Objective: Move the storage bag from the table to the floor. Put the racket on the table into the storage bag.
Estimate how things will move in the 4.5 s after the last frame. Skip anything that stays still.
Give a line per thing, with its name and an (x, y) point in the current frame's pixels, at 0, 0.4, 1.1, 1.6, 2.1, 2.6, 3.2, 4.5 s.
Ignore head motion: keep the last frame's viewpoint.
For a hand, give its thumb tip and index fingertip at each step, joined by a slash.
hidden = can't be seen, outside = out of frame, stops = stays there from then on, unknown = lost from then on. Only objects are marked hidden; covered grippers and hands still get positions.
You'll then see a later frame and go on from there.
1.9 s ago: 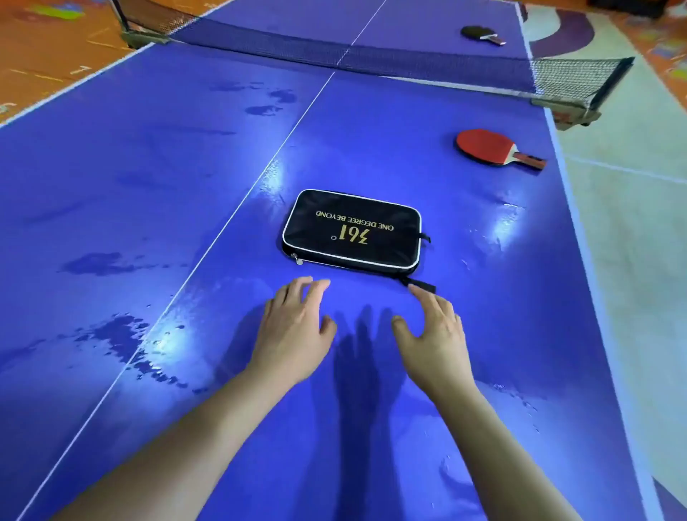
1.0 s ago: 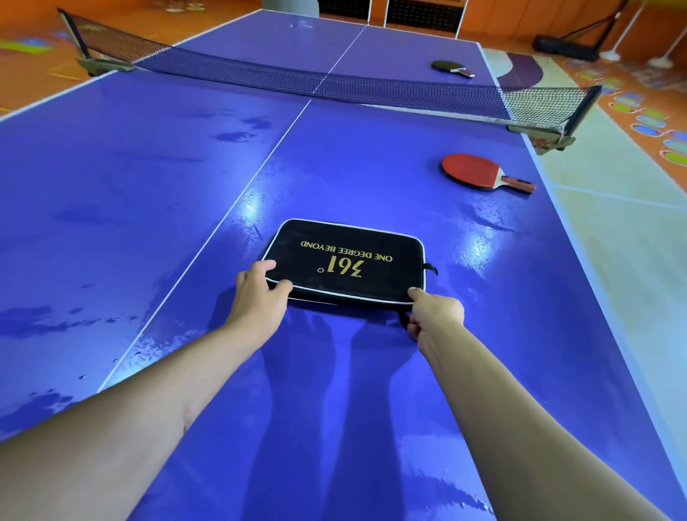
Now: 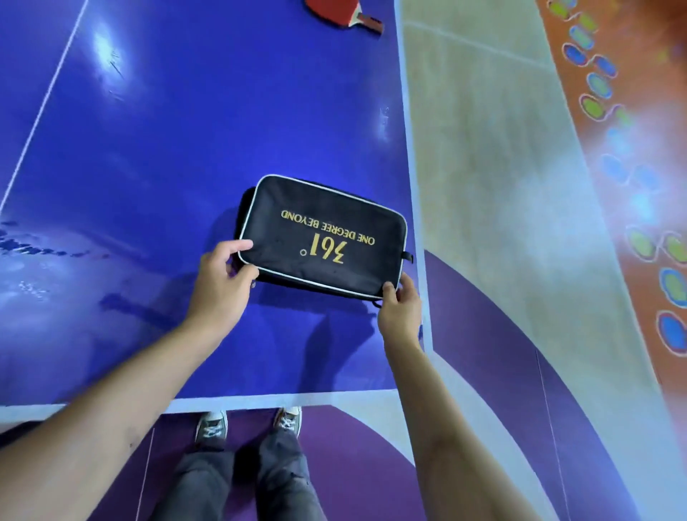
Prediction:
black zippered storage bag: (324, 236) (370, 322) (375, 345) (361, 339) stops
left hand: (252, 270)/(256, 244) (311, 373)/(322, 346) (342, 409)/(350, 396) (470, 412)/(463, 384) (598, 368)/(586, 345) (573, 236)/(561, 222) (525, 87)/(517, 83) outside
right hand: (392, 285)/(387, 275) (434, 368)/(426, 357) (435, 389)/(445, 362) (496, 389)/(509, 352) (624, 367)/(631, 329) (599, 231)/(593, 202) (559, 81)/(550, 65) outside

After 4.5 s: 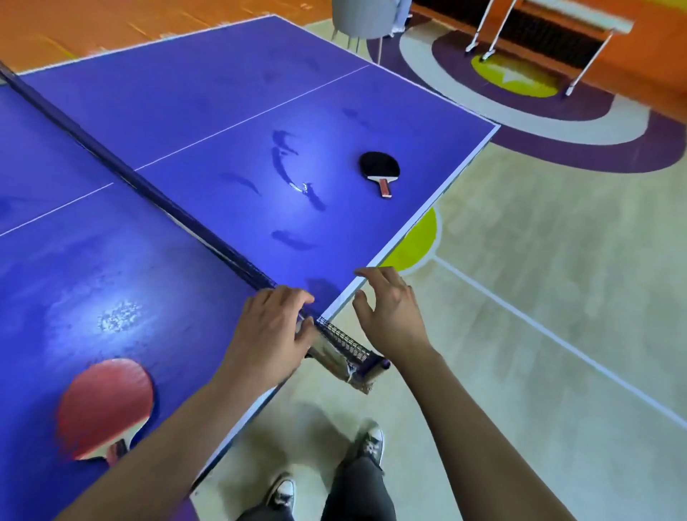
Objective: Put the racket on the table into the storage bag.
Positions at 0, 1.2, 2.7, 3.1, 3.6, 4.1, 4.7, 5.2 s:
red table tennis racket: (106, 414) (106, 414) (109, 411) (90, 423) outside hidden hidden hidden
black table tennis racket: (380, 170) (383, 164) (180, 316) (161, 337) outside outside hidden hidden
left hand: (306, 319)/(306, 307) (361, 222)/(352, 224) (153, 479)/(121, 474) (117, 463)/(114, 489) outside unknown
right hand: (362, 295)/(358, 277) (388, 187)/(394, 184) (221, 340)/(230, 326) (207, 358)/(217, 340) (71, 518)/(78, 484) outside unknown

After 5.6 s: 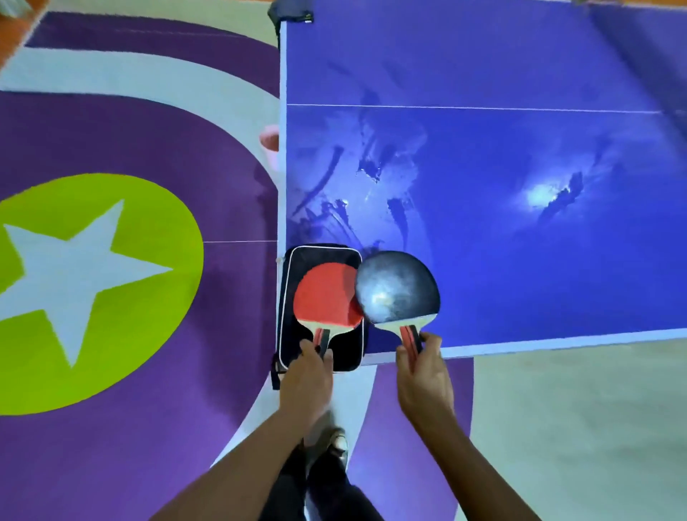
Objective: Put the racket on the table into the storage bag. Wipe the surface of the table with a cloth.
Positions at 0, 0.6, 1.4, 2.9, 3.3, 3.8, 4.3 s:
red table tennis racket: (327, 301) (306, 326) hidden hidden hidden hidden hidden
black table tennis racket: (398, 294) (338, 305) (308, 288) hidden hidden hidden hidden
left hand: (329, 350)/(311, 351) (260, 375)/(256, 369) (155, 232)/(165, 228) outside outside outside outside
right hand: (403, 346)/(415, 340) (331, 351)/(352, 340) (226, 232)/(240, 209) outside outside outside outside

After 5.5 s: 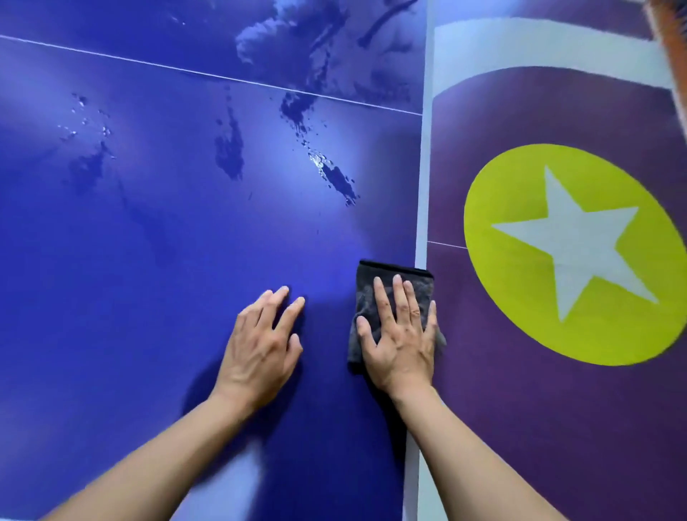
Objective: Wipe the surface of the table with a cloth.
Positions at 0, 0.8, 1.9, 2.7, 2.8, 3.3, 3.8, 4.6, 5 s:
dark gray cloth: (394, 314) (409, 116) (353, 467) (327, 431) (332, 389) (369, 195) (386, 120) (302, 323) (253, 506)
left hand: (290, 335)/(292, 304) (284, 253)/(281, 220) (234, 402)/(237, 359) (218, 400)/(228, 372) (231, 351)/(240, 321) (269, 213)/(276, 190) (271, 213)/(280, 187) (198, 308)/(211, 278) (143, 439)/(154, 390)
right hand: (364, 321)/(383, 283) (388, 119)/(398, 98) (303, 463)/(317, 412) (275, 419)/(283, 375) (282, 376)/(292, 334) (331, 186)/(340, 159) (353, 109)/(362, 89) (258, 318)/(264, 281) (196, 511)/(205, 459)

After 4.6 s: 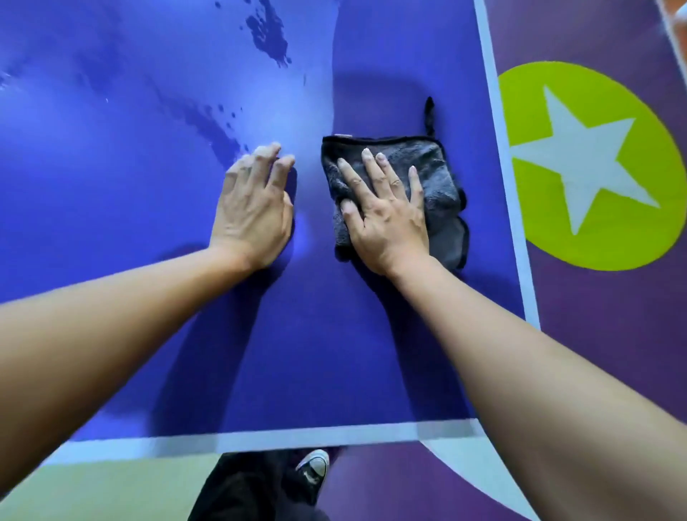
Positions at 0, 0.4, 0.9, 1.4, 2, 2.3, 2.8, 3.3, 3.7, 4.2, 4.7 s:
dark gray cloth: (395, 204) (387, 387) (365, 285) (355, 78) outside (309, 11) (278, 213) (252, 400) (224, 281) (251, 61) outside
left hand: (278, 199)/(283, 169) (254, 338)/(251, 290) (247, 264)/(252, 252) (225, 23)/(225, 13) (219, 18)/outside (217, 6)/(223, 7) (154, 196)/(162, 170) (100, 335)/(119, 297) (91, 199)/(96, 173) (93, 111)/(83, 81) (88, 110)/(82, 79)
right hand: (347, 204)/(344, 165) (329, 399)/(328, 347) (311, 285)/(303, 238) (314, 85)/(309, 47) outside (265, 16)/outside (223, 222)/(216, 178) (188, 420)/(184, 362) (170, 280)/(164, 229) (205, 54)/(211, 20) outside

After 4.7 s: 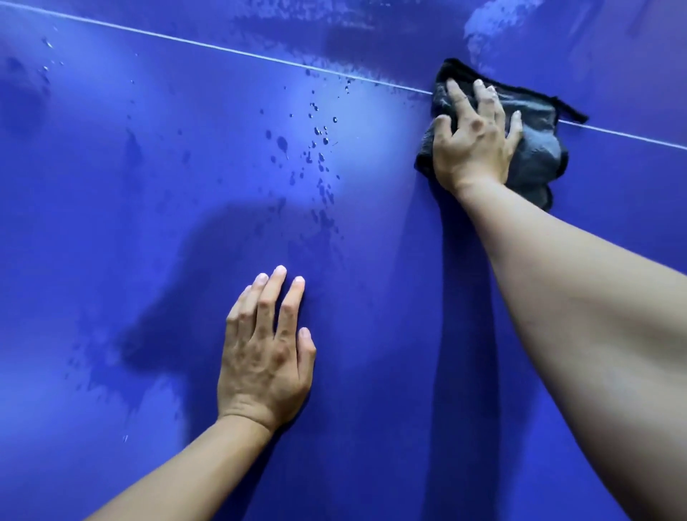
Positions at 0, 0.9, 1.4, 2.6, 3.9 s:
dark gray cloth: (493, 140) (374, 442) outside (367, 159) (214, 504)
left hand: (298, 326)/(290, 279) (269, 379)/(283, 318) outside (72, 212)/(76, 179) (37, 487)/(56, 428)
right hand: (447, 118)/(455, 85) (315, 428)/(315, 368) outside (315, 140)/(320, 105) (147, 490)/(147, 426)

